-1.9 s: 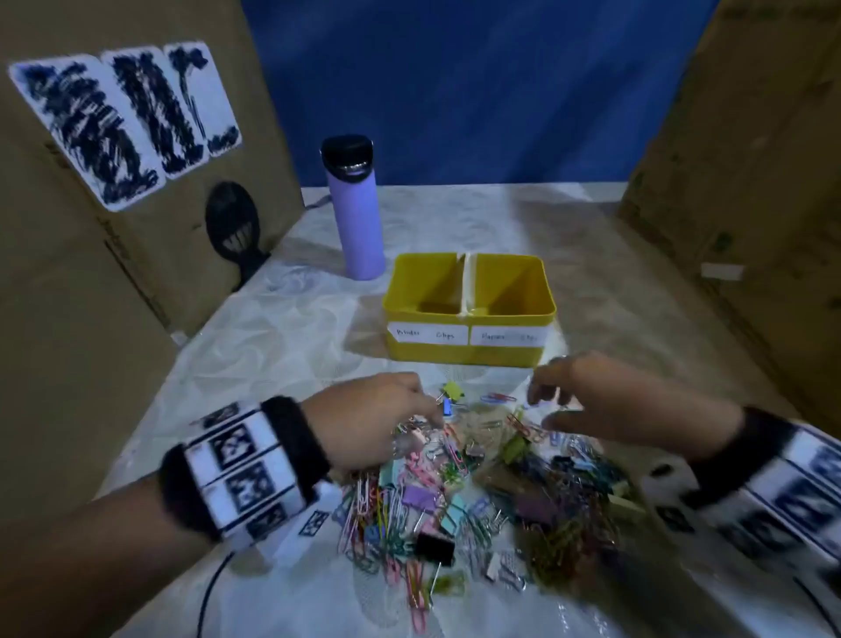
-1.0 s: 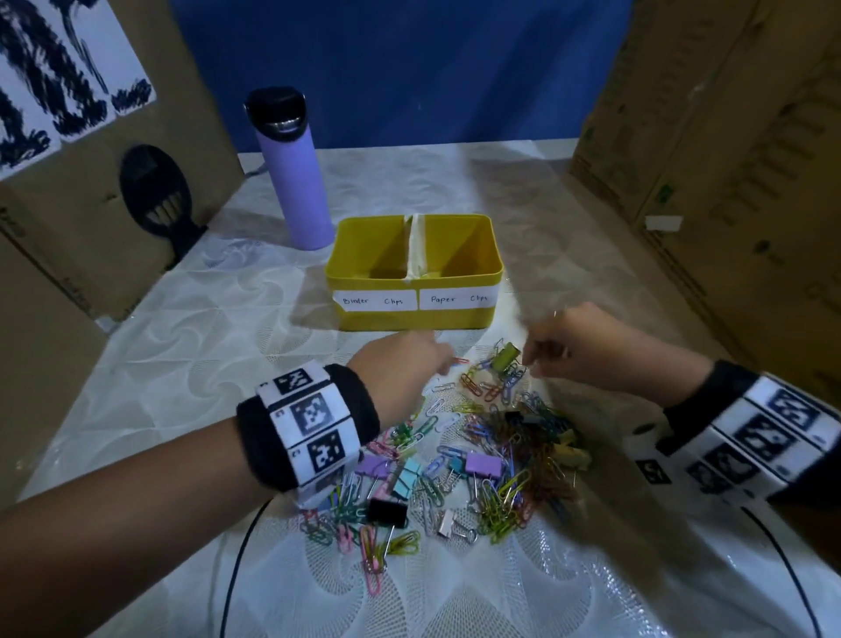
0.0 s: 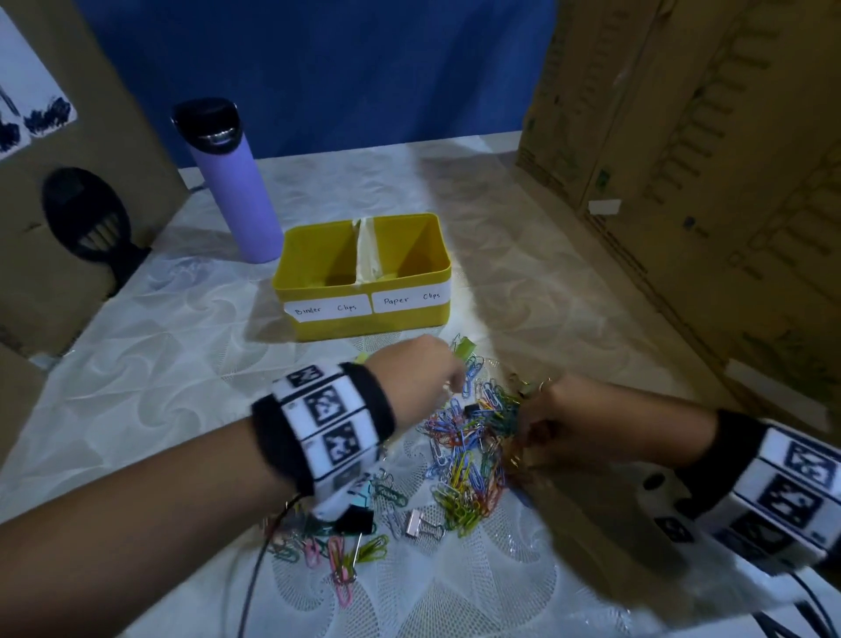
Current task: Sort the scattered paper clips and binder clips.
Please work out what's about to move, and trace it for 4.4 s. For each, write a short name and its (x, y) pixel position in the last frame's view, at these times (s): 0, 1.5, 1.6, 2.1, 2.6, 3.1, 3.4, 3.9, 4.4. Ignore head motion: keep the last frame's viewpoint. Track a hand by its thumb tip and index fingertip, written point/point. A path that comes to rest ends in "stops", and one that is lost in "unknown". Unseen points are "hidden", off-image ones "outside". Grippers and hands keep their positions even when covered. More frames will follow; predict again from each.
olive green binder clip: (464, 349) (464, 349) (464, 349) (464, 349) (464, 349) (464, 349) (464, 349) (460, 357) (513, 330)
left hand: (450, 386)/(462, 385) (430, 420)/(440, 411) (434, 426)/(438, 414) (419, 431)/(444, 395) (361, 399)/(379, 374) (421, 497)/(410, 489) (419, 514)/(419, 501) (334, 457)/(355, 459) (446, 364)/(464, 345)
right hand: (531, 456)/(521, 445) (527, 426)/(512, 407) (518, 429)/(491, 409) (513, 448)/(493, 444) (462, 437)/(426, 407) (452, 393)/(416, 375) (438, 394)/(407, 387) (468, 343)/(447, 340) (517, 328)/(507, 318)

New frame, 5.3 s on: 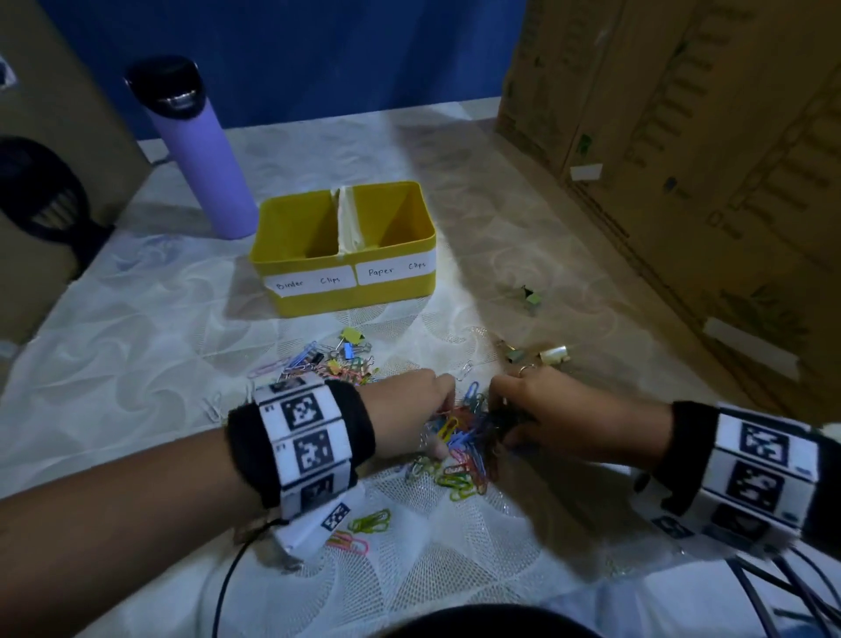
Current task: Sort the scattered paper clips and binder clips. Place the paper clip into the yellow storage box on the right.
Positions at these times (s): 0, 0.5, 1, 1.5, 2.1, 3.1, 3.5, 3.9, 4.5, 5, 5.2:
bunch of colored paper clips: (451, 428) (387, 284) (351, 232) hidden hidden hidden hidden hidden hidden hidden hidden
bunch of colored paper clips: (489, 421) (473, 335) hidden hidden hidden hidden hidden hidden hidden hidden hidden
bunch of colored paper clips: hidden (454, 448) (454, 448) (457, 441) (407, 350) hidden hidden hidden hidden hidden hidden
bunch of colored paper clips: hidden hidden hidden hidden (464, 446) (464, 446) (468, 458) (416, 444) (379, 218) (364, 241) hidden
left hand: (451, 454)/(446, 406) (393, 262)/(394, 260) (355, 203)/(358, 199) (473, 453)/(448, 416) (424, 376)/(421, 360) (423, 379)/(459, 358) (431, 472)/(462, 419) (410, 452)/(416, 440) (392, 231)/(393, 219) (357, 240)/(360, 226) (369, 396)/(392, 377)
right hand: (502, 438)/(489, 398) (480, 347)/(477, 341) (400, 198)/(401, 203) (498, 425)/(468, 402) (519, 439)/(502, 440) (510, 346)/(478, 332) (510, 483)/(490, 406) (441, 476)/(427, 409) (453, 310)/(452, 311) (397, 223)/(393, 220) (452, 374)/(434, 362)

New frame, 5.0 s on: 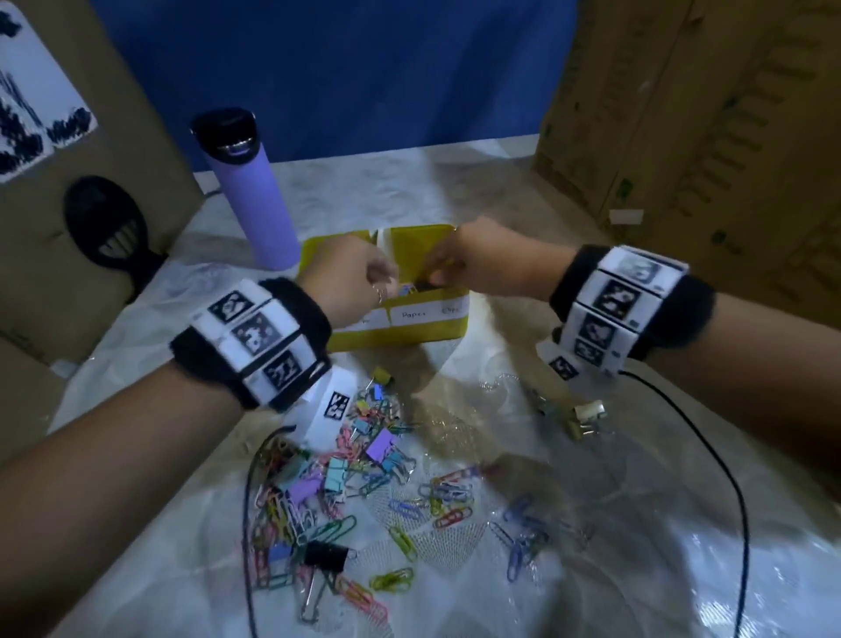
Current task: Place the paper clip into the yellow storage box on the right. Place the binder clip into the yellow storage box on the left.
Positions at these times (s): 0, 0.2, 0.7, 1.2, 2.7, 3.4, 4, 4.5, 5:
large black binder clip: (326, 556) (326, 556) (326, 556) (297, 550) (170, 523) (175, 532) stops
left hand: (394, 286)/(397, 271) (398, 446)/(421, 425) (300, 497)/(340, 437) (309, 545)/(309, 539) (200, 535)/(194, 527) (389, 540)/(406, 523) (320, 487)/(364, 468) (328, 417)/(389, 388) (266, 458)/(322, 400)
right hand: (434, 271)/(430, 265) (483, 428)/(464, 414) (476, 545)/(445, 525) (438, 578)/(437, 569) outside/(278, 633) (540, 543)/(519, 503) (450, 460)/(420, 475) (421, 461)/(396, 465) (404, 407)/(386, 404)

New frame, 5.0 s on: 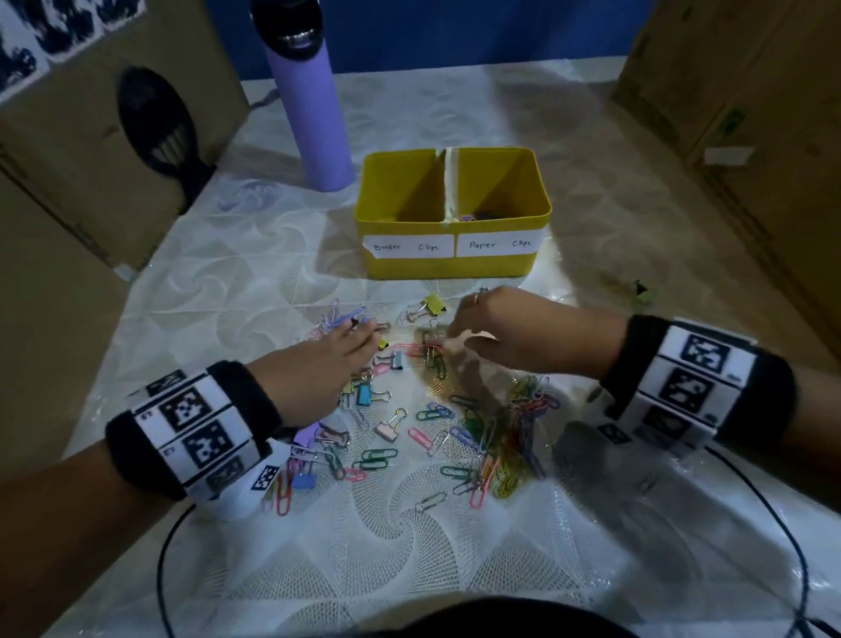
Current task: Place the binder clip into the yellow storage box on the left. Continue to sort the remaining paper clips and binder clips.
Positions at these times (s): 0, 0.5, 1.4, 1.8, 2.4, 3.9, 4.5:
bunch of colored paper clips: (499, 445) (499, 445) (499, 445) (515, 444) (514, 436) (482, 211) hidden
bunch of colored paper clips: hidden hidden hidden hidden hidden (502, 441) (457, 440)
left hand: (326, 376)/(381, 326) (375, 379)/(415, 360) (427, 360)/(463, 320) (512, 448)/(501, 388) (512, 461)/(498, 395) (490, 428)/(514, 393) (433, 449)/(443, 430)
right hand: (468, 339)/(448, 336) (471, 308)/(470, 310) (531, 373)/(483, 360) (599, 443)/(564, 419) (545, 481)/(498, 397) (582, 425)/(582, 411) (492, 450)/(488, 420)

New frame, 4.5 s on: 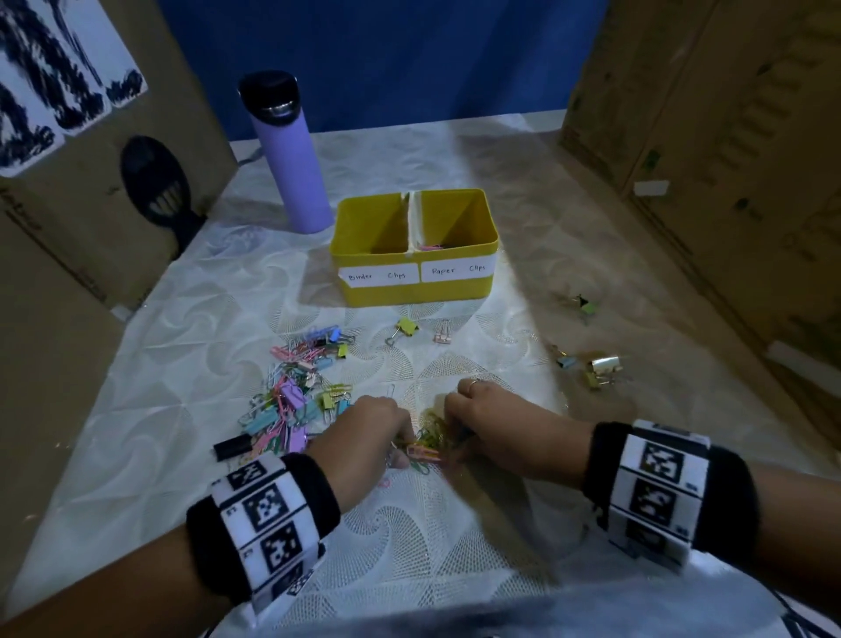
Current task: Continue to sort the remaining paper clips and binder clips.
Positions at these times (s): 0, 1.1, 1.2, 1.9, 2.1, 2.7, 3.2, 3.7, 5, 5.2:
bunch of colored paper clips: (427, 443) (432, 243) (424, 244) hidden hidden hidden hidden hidden hidden hidden
bunch of colored paper clips: hidden (423, 462) (423, 462) (423, 462) (423, 462) (423, 462) (443, 469) (426, 461) (425, 243) (424, 246)
left hand: (405, 452)/(414, 435) (421, 245)/(429, 226) (392, 302)/(399, 295) (303, 461)/(353, 398) (365, 564)/(361, 451) (423, 545)/(380, 443) (440, 491)/(454, 417) (425, 491)/(414, 447) (368, 295)/(375, 280) (314, 398)/(321, 383)
right hand: (458, 450)/(454, 423) (457, 240)/(454, 248) (445, 254)/(435, 262) (480, 438)/(433, 411) (512, 422)/(505, 364) (480, 494)/(498, 421) (508, 476)/(503, 438) (437, 511)/(433, 433) (429, 245)/(426, 238) (372, 367)/(367, 362)

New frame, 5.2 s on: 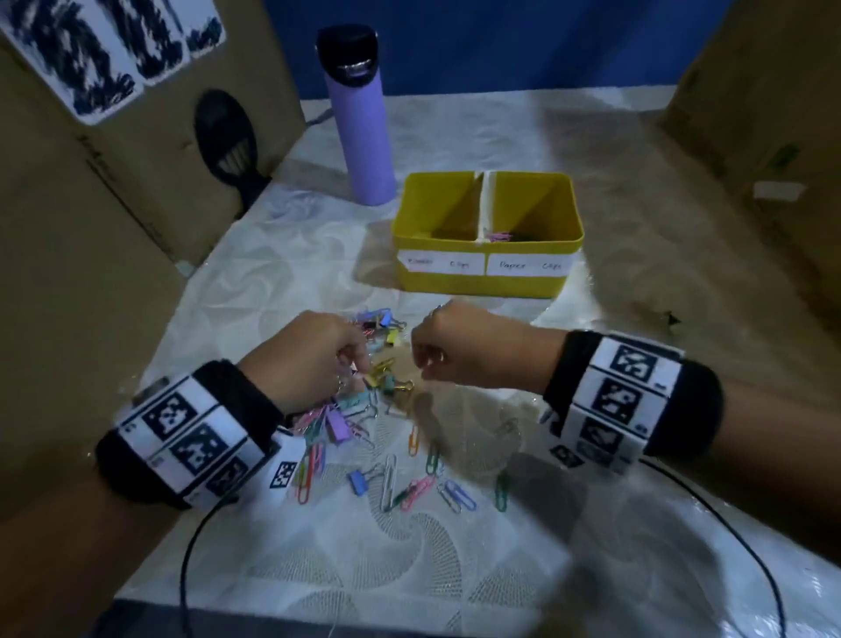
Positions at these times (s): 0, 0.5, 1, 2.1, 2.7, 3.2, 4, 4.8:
large black binder clip: (272, 424) (272, 424) (272, 424) (272, 424) (272, 424) (250, 412) (226, 405) (226, 405)
purple binder clip: (343, 372) (343, 372) (343, 372) (343, 372) (379, 342) (417, 339) stops
teal binder clip: (305, 398) (305, 398) (305, 398) (295, 396) (239, 389) (233, 385) (223, 379) (223, 379)
left hand: (360, 386)/(369, 372) (349, 391)/(349, 376) (317, 368)/(331, 371) (313, 411)/(307, 388) (262, 398)/(256, 369) (254, 421)/(259, 404) (302, 440)/(310, 418) (349, 444)/(357, 422)
right hand: (424, 363)/(418, 355) (377, 416)/(379, 386) (426, 357)/(426, 355) (405, 339)/(403, 327) (375, 347)/(382, 326) (313, 431)/(339, 400) (393, 407)/(384, 399) (404, 381)/(383, 373)

